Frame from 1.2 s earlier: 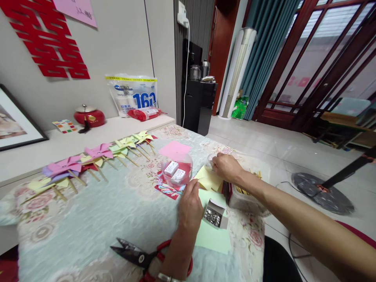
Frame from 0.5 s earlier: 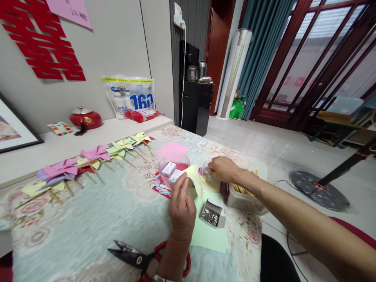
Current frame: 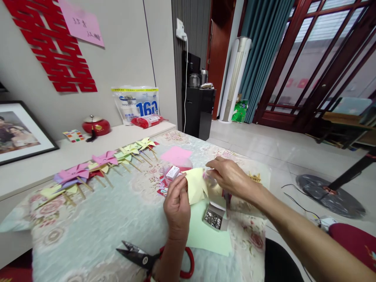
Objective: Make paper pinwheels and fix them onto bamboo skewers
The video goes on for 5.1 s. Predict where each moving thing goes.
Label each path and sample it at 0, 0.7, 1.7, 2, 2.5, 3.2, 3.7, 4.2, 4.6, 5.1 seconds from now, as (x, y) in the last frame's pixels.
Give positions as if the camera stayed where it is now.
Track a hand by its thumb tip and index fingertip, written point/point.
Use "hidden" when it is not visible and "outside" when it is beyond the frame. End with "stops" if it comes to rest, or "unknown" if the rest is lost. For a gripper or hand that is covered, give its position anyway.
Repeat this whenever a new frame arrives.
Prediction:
yellow square paper sheet: (196, 185) (191, 212) (195, 220) (193, 221) (200, 218) (203, 217) (202, 219) (200, 227) (193, 230) (191, 236)
left hand: (183, 189)/(189, 178) (175, 222)/(151, 198) (192, 231)/(193, 216) (195, 230)/(194, 216) (192, 229)/(196, 226) (196, 230)/(195, 228) (195, 233)/(193, 209) (192, 235)/(196, 232) (190, 226)/(186, 228) (185, 224)/(193, 219)
right hand: (211, 172)/(208, 172) (197, 205)/(203, 177) (203, 219)/(202, 220) (201, 221)/(200, 219) (201, 225)/(199, 197) (205, 214)/(205, 187) (203, 215)/(197, 196) (207, 216)/(192, 213) (201, 232)/(196, 213) (197, 231)/(189, 222)

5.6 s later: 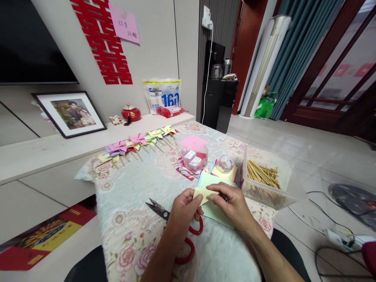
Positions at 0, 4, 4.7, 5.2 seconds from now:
yellow square paper sheet: (203, 195) (178, 204) (179, 205) (201, 201)
red-handled scissors: (169, 217) hidden hidden (228, 210)
left hand: (204, 194)/(203, 200) (174, 205)/(176, 207) (175, 204)/(177, 207) (198, 199)/(195, 202)

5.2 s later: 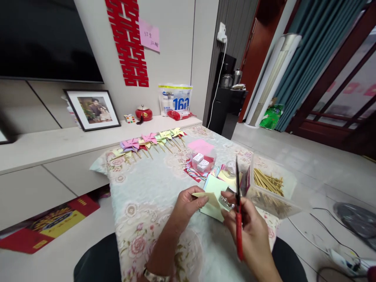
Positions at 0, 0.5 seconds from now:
red-handled scissors: (239, 208) (231, 194)
right hand: (222, 210)/(224, 198) (220, 196)/(222, 194)

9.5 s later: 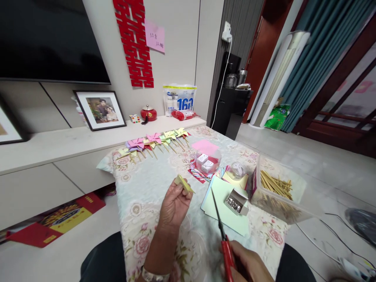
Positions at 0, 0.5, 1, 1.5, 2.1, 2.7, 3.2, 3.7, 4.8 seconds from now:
yellow square paper sheet: (184, 185) (183, 194) (195, 186) (210, 196) (217, 200) (214, 203) (210, 197) (216, 194) (216, 192)
red-handled scissors: hidden (193, 221) (185, 223) (182, 212) stops
left hand: (184, 186)/(179, 181) (184, 191)/(178, 189) (196, 186)/(190, 183) (212, 195)/(206, 191) (210, 194)/(211, 184) (216, 201)/(212, 194) (209, 192)/(207, 194) (204, 186)/(213, 191) (217, 194)/(218, 188)

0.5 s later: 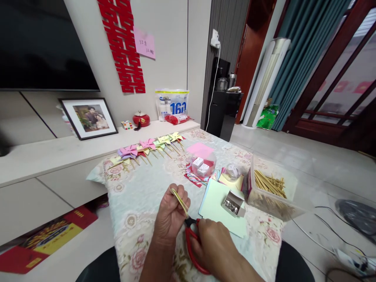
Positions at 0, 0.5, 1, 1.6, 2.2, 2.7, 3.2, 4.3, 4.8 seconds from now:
yellow square paper sheet: (179, 201) (191, 191) (208, 200) (214, 203) (211, 207) (207, 201) (213, 198) (212, 195) (203, 194)
red-handled scissors: (192, 228) (183, 231) (178, 220) stops
left hand: (180, 198)/(174, 196) (193, 191)/(186, 189) (209, 199)/(203, 195) (207, 199)/(208, 188) (213, 205)/(209, 198) (206, 196)/(204, 198) (200, 191)/(209, 195) (214, 197)/(215, 192) (208, 203)/(204, 193)
right hand: (196, 235)/(199, 235) (191, 244)/(186, 234) (221, 193)/(220, 191) (217, 194)/(215, 198) (215, 195)/(212, 200) (214, 197)/(211, 198) (217, 193)/(221, 203) (216, 194)/(217, 201) (222, 191)/(213, 192)

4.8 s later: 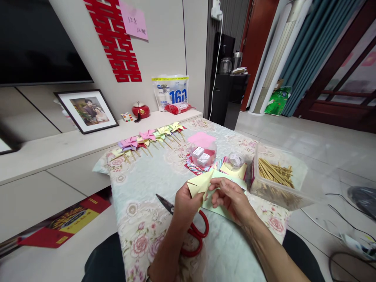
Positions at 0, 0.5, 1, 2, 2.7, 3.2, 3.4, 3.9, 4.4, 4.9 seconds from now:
yellow square paper sheet: (201, 184) (209, 194) (210, 191) (207, 192) (198, 186) (197, 184) (196, 184) (197, 184) (198, 183) (201, 184)
left hand: (207, 193)/(202, 183) (206, 193)/(206, 191) (203, 185)/(204, 178) (210, 187)/(211, 179) (202, 184)/(200, 177) (199, 184)/(197, 173) (199, 183)/(199, 174) (203, 185)/(202, 175) (202, 186)/(205, 183) (204, 189)/(206, 191)
right hand: (220, 182)/(211, 182) (215, 185)/(213, 189) (214, 189)/(213, 180) (212, 188)/(213, 180) (211, 198)/(205, 194) (208, 196)/(202, 195) (207, 197)/(201, 197) (204, 203)/(197, 205) (205, 197)/(206, 204) (208, 194)/(210, 202)

